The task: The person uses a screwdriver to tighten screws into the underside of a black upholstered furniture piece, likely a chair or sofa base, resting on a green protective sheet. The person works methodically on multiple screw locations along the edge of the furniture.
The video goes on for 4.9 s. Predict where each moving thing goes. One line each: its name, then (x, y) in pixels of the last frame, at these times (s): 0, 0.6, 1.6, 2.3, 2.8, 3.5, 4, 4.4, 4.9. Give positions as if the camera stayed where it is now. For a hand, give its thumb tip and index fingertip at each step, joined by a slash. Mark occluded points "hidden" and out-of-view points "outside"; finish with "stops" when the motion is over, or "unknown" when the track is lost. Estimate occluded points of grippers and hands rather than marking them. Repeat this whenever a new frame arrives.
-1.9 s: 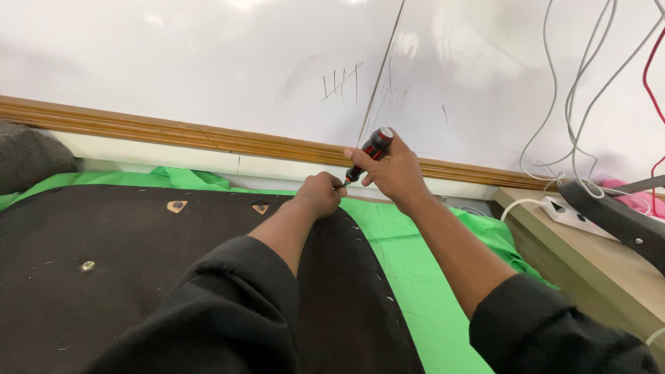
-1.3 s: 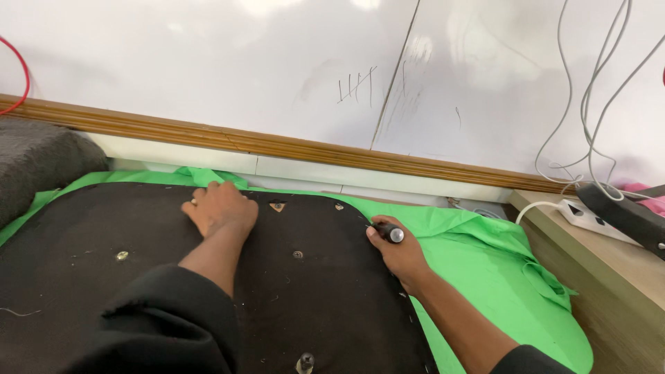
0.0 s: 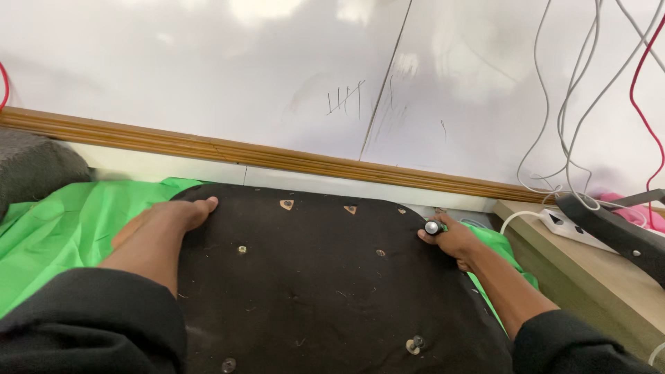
red and black screwdriver: (434, 228) (443, 222) (364, 190) (362, 190) (357, 186) (359, 187) (355, 183) stops
black upholstered seat base: (327, 291) (356, 287) (371, 283) stops
left hand: (215, 198)/(178, 210) (246, 204)/(209, 221) (315, 248)/(313, 248) (322, 246)/(316, 236) (322, 245)/(321, 239) (322, 247)/(322, 237) (328, 233)/(329, 227) stops
right hand: (418, 233)/(427, 220) (432, 229)/(439, 216) (352, 188)/(353, 198) (346, 185)/(363, 191) (337, 190)/(354, 195) (340, 189)/(359, 194) (339, 184)/(355, 184) (354, 173)/(359, 147) (356, 172)/(362, 150)

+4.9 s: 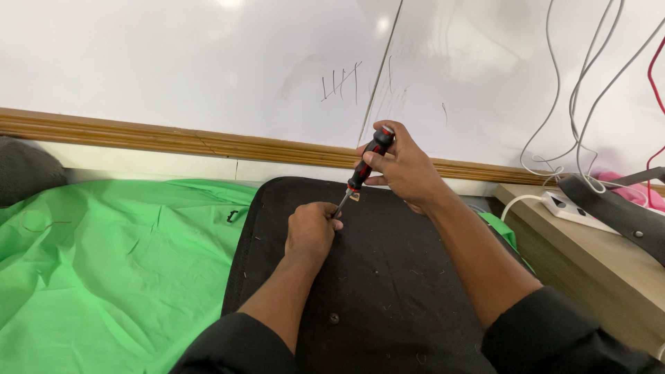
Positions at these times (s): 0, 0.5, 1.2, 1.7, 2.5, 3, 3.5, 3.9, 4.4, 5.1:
black upholstered seat base: (388, 280) (388, 280) (388, 280) (394, 278) (419, 287) (406, 281) stops
left hand: (334, 222)/(337, 215) (336, 220)/(338, 211) (343, 210)/(335, 212) (302, 221)/(253, 235) (288, 224)/(261, 223) (349, 222)/(347, 221) (337, 234)/(340, 218) (330, 223)/(332, 210) (338, 224)/(334, 221) (344, 226)/(337, 219)
right hand: (370, 155)/(375, 130) (357, 153)/(373, 125) (357, 157)/(373, 124) (358, 160)/(373, 121) (358, 163)/(378, 126) (363, 159)/(382, 130) (362, 165)/(376, 127) (364, 170)/(377, 127) (357, 148)/(370, 135) (377, 160)/(385, 121)

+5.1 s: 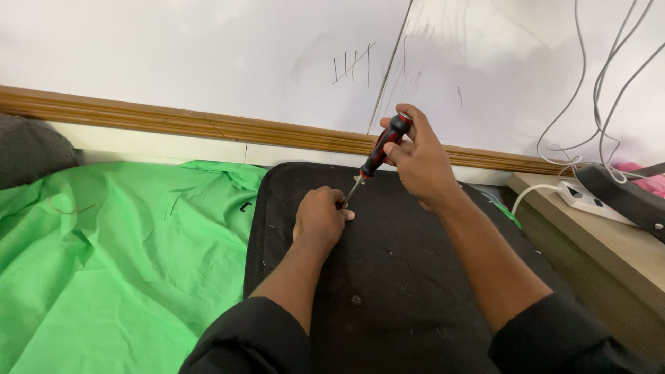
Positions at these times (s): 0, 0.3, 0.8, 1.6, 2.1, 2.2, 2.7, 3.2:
red and black screwdriver: (379, 153) (384, 151) (381, 155) (379, 154) (395, 159) (393, 158) stops
right hand: (387, 146)/(397, 105) (381, 142)/(403, 115) (384, 138)/(395, 119) (383, 146)/(395, 115) (380, 175)/(382, 155) (375, 174)/(382, 157) (375, 169)/(392, 140) (360, 159)/(371, 164)

